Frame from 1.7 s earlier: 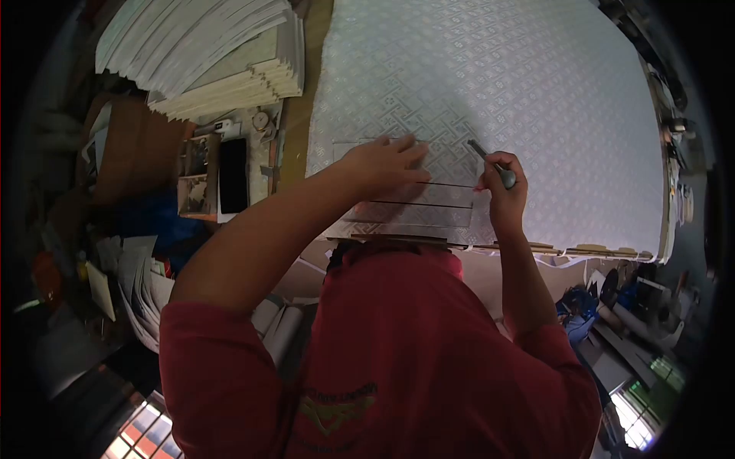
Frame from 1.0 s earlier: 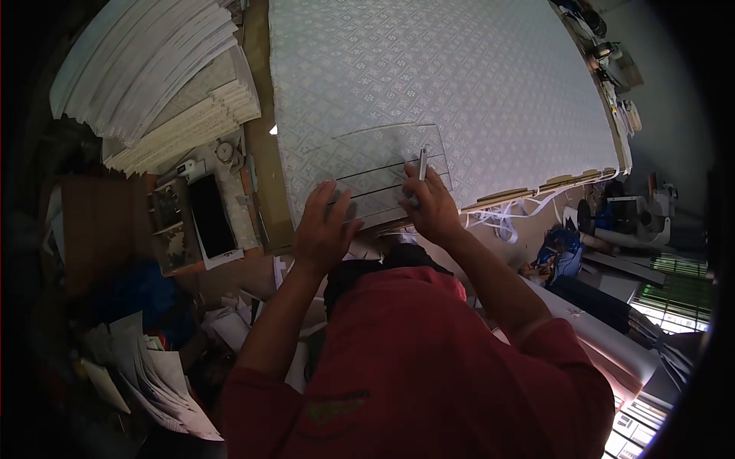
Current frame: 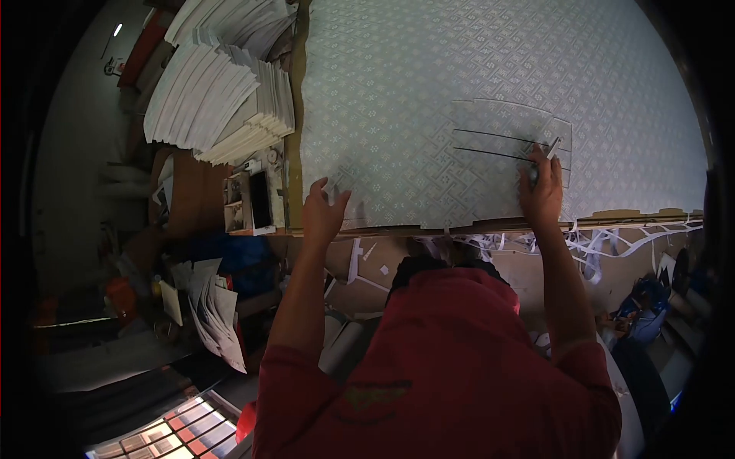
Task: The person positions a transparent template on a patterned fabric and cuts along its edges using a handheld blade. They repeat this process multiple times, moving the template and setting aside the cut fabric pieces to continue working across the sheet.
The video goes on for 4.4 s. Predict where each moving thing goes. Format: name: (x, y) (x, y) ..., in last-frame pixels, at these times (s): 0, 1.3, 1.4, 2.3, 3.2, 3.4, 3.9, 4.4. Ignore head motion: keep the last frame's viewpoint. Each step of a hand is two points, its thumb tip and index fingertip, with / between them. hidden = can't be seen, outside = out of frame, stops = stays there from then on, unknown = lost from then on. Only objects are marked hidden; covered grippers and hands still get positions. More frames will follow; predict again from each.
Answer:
transparent template with black lines: (512, 145) (506, 140) (506, 142) (507, 142) (511, 161) (507, 165) stops
handheld cutting blade: (548, 155) (552, 155) (555, 155) (556, 158) (584, 176) (582, 185) (584, 177) (586, 178)
cut patterned fabric piece: (381, 186) (327, 180) stops
left hand: (347, 194)/(323, 182) (395, 206)/(392, 179) (416, 218)/(419, 193) (424, 215)/(427, 191) (475, 211)/(465, 177) stops
right hand: (526, 169)/(533, 157) (529, 166)/(542, 142) (529, 168)/(543, 145) (527, 170)/(542, 152) (557, 194)/(571, 177) (555, 201)/(568, 187) (557, 209)/(571, 186) (558, 207)/(572, 184)

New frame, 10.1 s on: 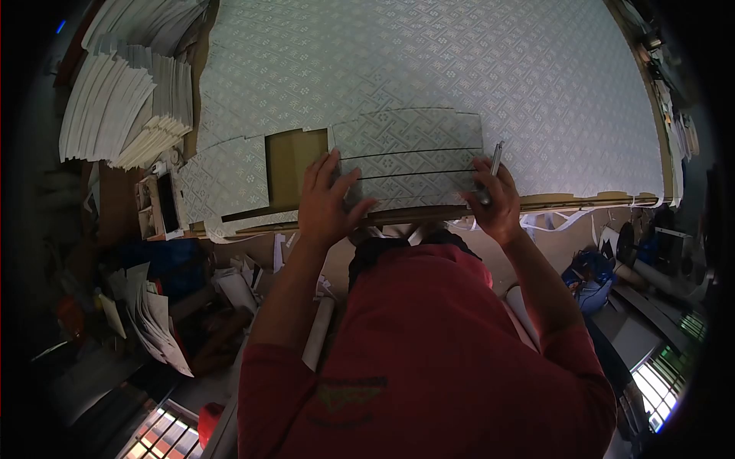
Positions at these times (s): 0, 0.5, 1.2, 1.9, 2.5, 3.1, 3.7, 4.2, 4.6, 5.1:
handheld cutting blade: (495, 164) (494, 164) (495, 165) (495, 165) (495, 164) (495, 163) (495, 164) (494, 163) (508, 178) (520, 197)
left hand: (370, 200)/(356, 173) (370, 201)/(357, 172) (370, 201)/(357, 172) (370, 201)/(356, 171) (369, 201)/(357, 171) (367, 200)/(357, 171) (358, 188)/(357, 171) (386, 175)/(446, 158) (403, 167)/(459, 173) (393, 168)/(460, 173)
right hand: (467, 193)/(478, 176) (466, 195)/(478, 177) (466, 195)/(477, 176) (467, 196)/(478, 177) (467, 197)/(479, 177) (467, 196)/(477, 176) (467, 196)/(478, 177) (467, 196)/(478, 177) (486, 199)/(500, 189) (513, 201)/(511, 194)

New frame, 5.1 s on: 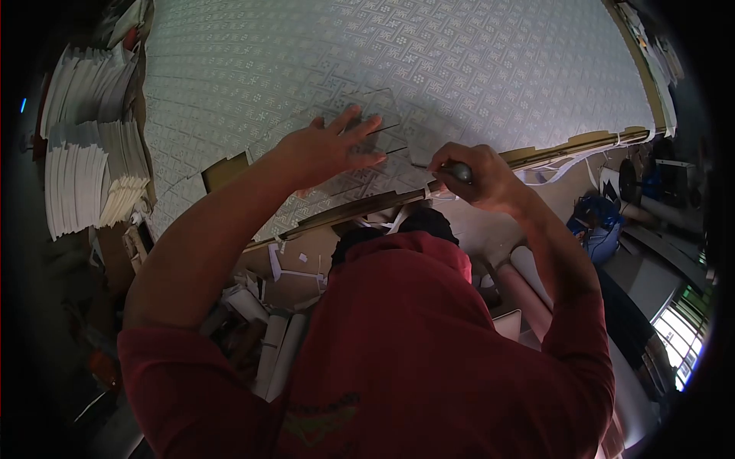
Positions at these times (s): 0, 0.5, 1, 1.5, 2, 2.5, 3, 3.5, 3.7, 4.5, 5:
handheld cutting blade: (448, 170) (438, 162) (418, 173) (426, 182) (434, 190) (433, 183) (432, 178) (412, 120) (410, 109) (402, 71) (401, 92)
left hand: (307, 173)/(381, 159) (305, 184)/(379, 159) (314, 168)/(377, 156) (306, 183)/(378, 160) (299, 187)/(378, 159) (299, 186)/(379, 157) (298, 186)/(380, 157) (304, 183)/(379, 155) (305, 183)/(379, 155) (338, 160)/(379, 154) (343, 161)/(379, 155)
right hand: (440, 177)/(435, 169) (431, 171)/(427, 165) (413, 185)/(409, 178) (316, 253)/(303, 245) (428, 187)/(433, 181) (427, 179)/(434, 175) (423, 176)/(432, 171) (402, 120)/(410, 118) (398, 107)/(407, 104) (399, 86)/(397, 78) (390, 98)/(391, 92)

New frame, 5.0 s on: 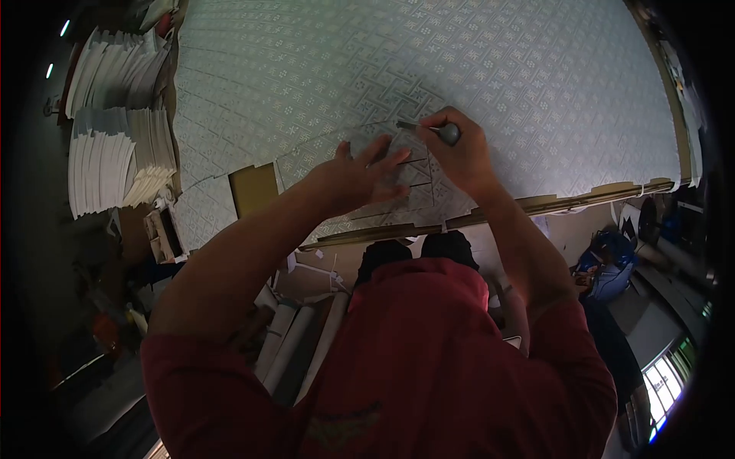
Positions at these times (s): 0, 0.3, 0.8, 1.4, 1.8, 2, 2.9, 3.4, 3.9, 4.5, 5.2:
handheld cutting blade: (432, 130) (417, 136) (407, 141) (396, 103) (303, 131) (305, 130) (273, 118) (291, 135) (279, 145) (254, 145) (266, 136)
left hand: (368, 187)/(403, 186) (372, 193)/(404, 189) (377, 195)/(409, 186) (376, 193)/(402, 186) (403, 195)/(405, 157) (403, 196)/(406, 158) (401, 199)/(413, 163) (402, 202)/(414, 158) (404, 200)/(411, 159) (404, 200)/(416, 159) (370, 187)/(377, 152)
right hand: (420, 134)/(422, 128) (407, 133)/(415, 130) (398, 140)/(408, 137) (393, 112)/(387, 104) (304, 142)/(301, 134) (305, 140)/(302, 132) (282, 130)/(279, 126) (291, 142)/(290, 136) (279, 151)/(278, 144) (262, 149)/(256, 146) (266, 149)/(263, 148)

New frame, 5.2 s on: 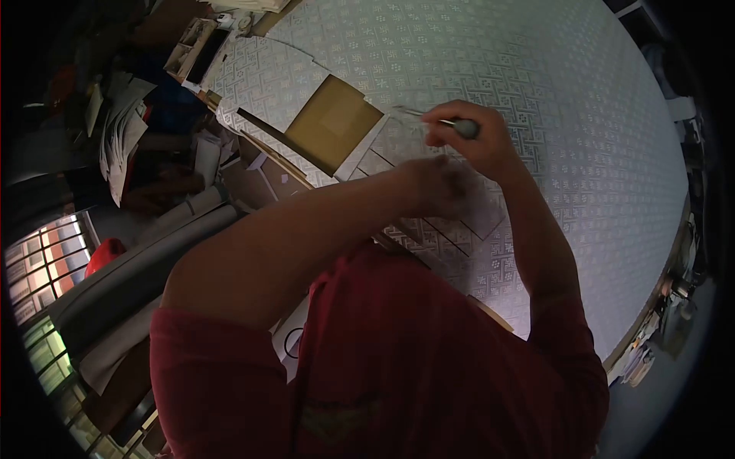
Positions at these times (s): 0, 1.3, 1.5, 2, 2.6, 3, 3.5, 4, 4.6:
transparent template with black lines: (423, 189) (511, 275) (514, 277) (515, 283) (515, 283) (521, 288) stops
handheld cutting blade: (442, 120) (549, 307) (545, 313) (501, 357) (503, 363) (543, 332) stops
cut patterned fabric piece: (423, 189) (443, 198) (431, 189) (423, 179) (335, 78) stops
left hand: (435, 219)/(462, 202) (423, 221)/(430, 183) (394, 188)/(387, 147) (382, 146)/(358, 137) (435, 243)/(446, 209) (474, 286)/(495, 268) stops
right hand: (430, 128)/(427, 122) (537, 304)/(545, 302) (530, 310)/(539, 307) (486, 349)/(494, 349) (486, 358)/(493, 359) (513, 334)/(529, 335) (519, 328)/(534, 329) stops

